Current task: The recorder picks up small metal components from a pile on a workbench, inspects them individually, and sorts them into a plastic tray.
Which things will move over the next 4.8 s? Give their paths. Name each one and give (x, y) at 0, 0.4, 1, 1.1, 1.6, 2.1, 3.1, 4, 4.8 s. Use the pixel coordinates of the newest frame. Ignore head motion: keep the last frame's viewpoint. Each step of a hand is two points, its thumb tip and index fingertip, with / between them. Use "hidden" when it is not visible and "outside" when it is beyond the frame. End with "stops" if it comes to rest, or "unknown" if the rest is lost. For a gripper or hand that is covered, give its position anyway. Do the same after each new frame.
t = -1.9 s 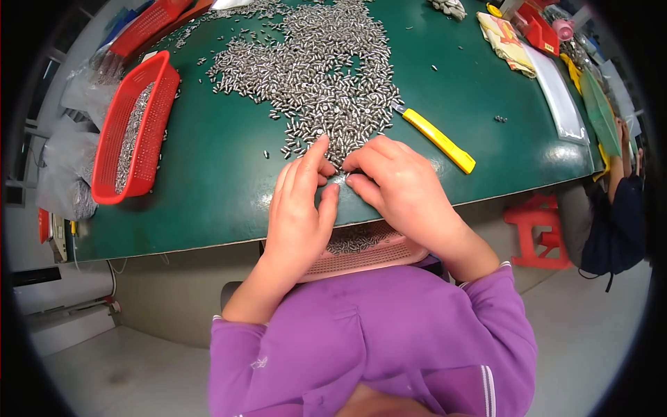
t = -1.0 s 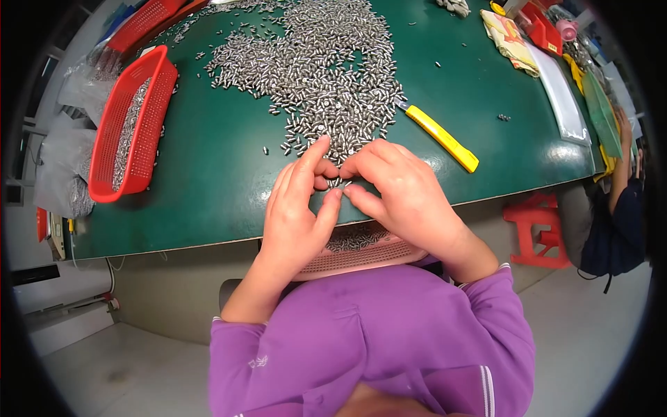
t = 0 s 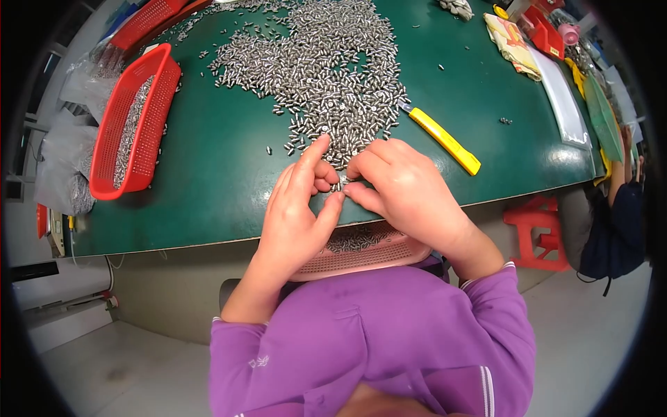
left hand: (332, 194)/(326, 136) (332, 195)/(328, 139) (330, 192)/(321, 135) (331, 192)/(324, 135) (333, 195)/(326, 139) (333, 196)/(330, 140) (313, 195)/(306, 131) (337, 182)/(331, 126) (338, 190)/(339, 138)
right hand: (356, 190)/(361, 179) (353, 194)/(362, 180) (355, 187)/(357, 176) (352, 188)/(352, 176) (355, 195)/(360, 182) (353, 197)/(357, 186) (352, 197)/(349, 177) (362, 177)/(362, 167) (357, 184)/(362, 176)

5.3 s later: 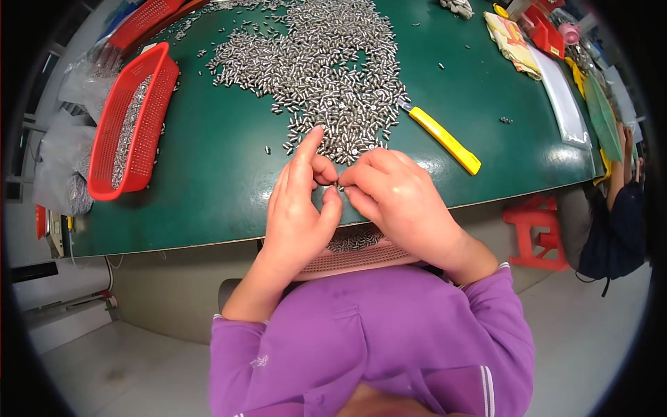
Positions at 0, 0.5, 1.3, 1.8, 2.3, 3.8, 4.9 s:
left hand: (329, 191)/(322, 130) (333, 197)/(334, 131) (332, 195)/(327, 128) (334, 200)/(333, 140) (336, 201)/(331, 140) (333, 184)/(322, 124) (334, 187)/(338, 138)
right hand: (354, 193)/(351, 181) (361, 198)/(352, 186) (356, 195)/(362, 182) (354, 199)/(358, 190) (359, 200)/(361, 190) (372, 181)/(372, 157) (363, 185)/(363, 176)

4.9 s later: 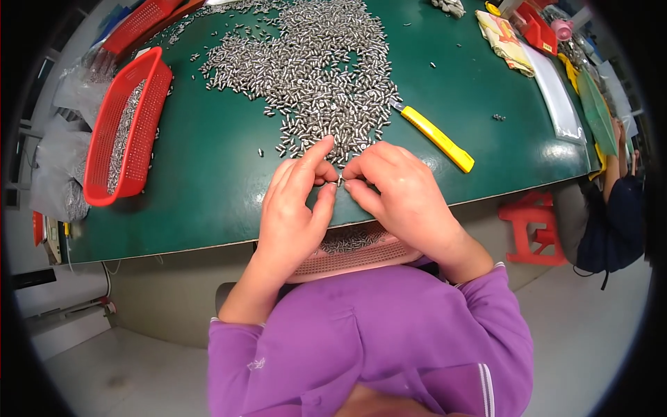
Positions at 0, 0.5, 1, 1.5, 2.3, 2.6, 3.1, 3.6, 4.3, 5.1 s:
small bunch of metal pins: (339, 180) (339, 185) (335, 186) (342, 187) (338, 192) (339, 191) (338, 191) (338, 194) (332, 193) (332, 193)
right hand: (356, 185)/(355, 176) (353, 192)/(359, 183) (359, 194)/(354, 184) (355, 189)/(348, 174) (355, 198)/(355, 188) (354, 194)/(353, 180) (350, 195)/(353, 188) (347, 201)/(351, 190) (345, 201)/(344, 188) (340, 200)/(346, 188)

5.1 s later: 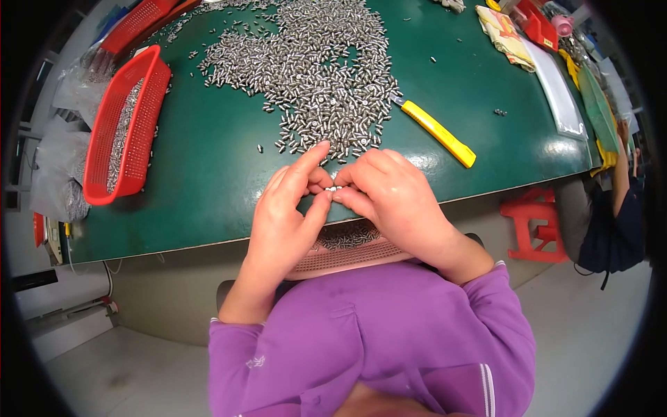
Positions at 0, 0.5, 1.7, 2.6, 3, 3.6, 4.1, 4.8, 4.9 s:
left hand: (321, 195)/(325, 141) (307, 195)/(302, 134) (323, 181)/(320, 128) (315, 175)/(297, 115) (320, 182)/(309, 119) (325, 181)/(318, 125) (323, 184)/(318, 129) (304, 188)/(298, 125) (300, 184)/(289, 122)
right hand: (341, 196)/(347, 183) (344, 201)/(344, 178) (355, 173)/(353, 163) (345, 178)/(342, 168) (352, 182)/(346, 164) (349, 176)/(348, 169) (343, 181)/(344, 171) (345, 188)/(345, 169) (340, 187)/(338, 168)

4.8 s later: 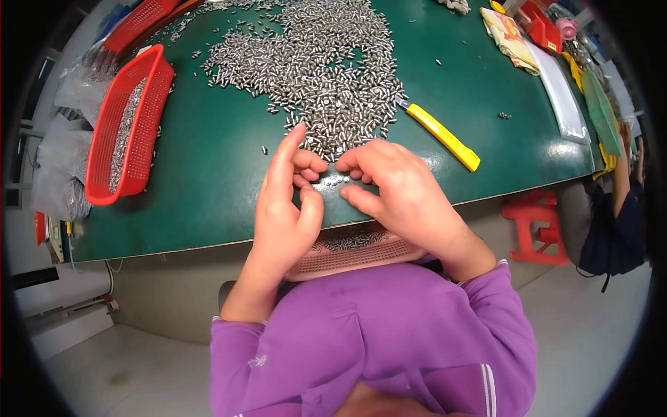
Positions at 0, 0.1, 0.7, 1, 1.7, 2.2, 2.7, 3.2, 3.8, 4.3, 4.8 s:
small bunch of metal pins: hidden hidden hidden (332, 157) (327, 170) (325, 172) (323, 178) (324, 175) stops
left hand: (309, 190)/(303, 126) (304, 186)/(294, 124) (315, 180)/(310, 122) (319, 179)/(316, 123) (320, 178)/(310, 122) (317, 178)/(301, 121) (310, 180)/(300, 123) (311, 176)/(294, 118) (320, 183)/(303, 121) (315, 177)/(295, 119) (314, 175)/(300, 121)
right hand: (349, 190)/(350, 171) (345, 189)/(343, 171) (362, 182)/(360, 165) (349, 168)/(348, 158) (344, 174)/(343, 160) (343, 177)/(340, 165) (345, 182)/(334, 173) (344, 176)/(342, 170) (347, 170)/(342, 160) stops

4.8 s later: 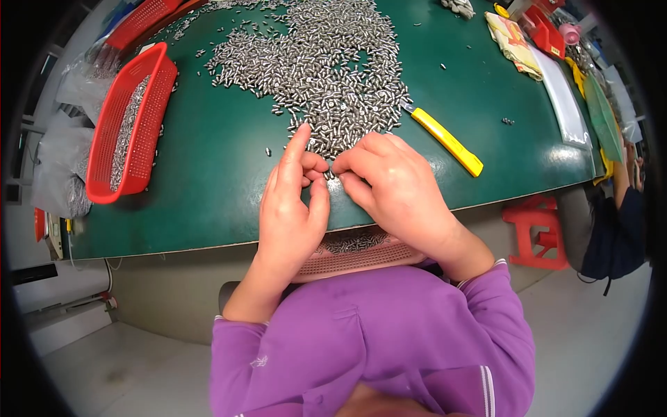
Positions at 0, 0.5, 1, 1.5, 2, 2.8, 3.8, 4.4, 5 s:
pink plastic basket: (357, 247) (357, 247) (357, 247) (357, 247) (357, 247) (357, 247) (362, 243) (412, 224) (548, 254)
left hand: (317, 178)/(305, 124) (320, 179)/(307, 126) (322, 184)/(308, 130) (312, 187)/(300, 125) (307, 185)/(289, 123) (314, 178)/(318, 137) (315, 178)/(323, 143) (315, 172)/(323, 138) (318, 169)/(323, 136)
right hand: (349, 176)/(346, 168) (345, 179)/(346, 170) (342, 184)/(345, 175) (338, 190)/(342, 173) (339, 206)/(336, 193) (367, 185)/(377, 179) (420, 228)/(429, 219) (474, 238)/(473, 214) (569, 304)/(572, 284)

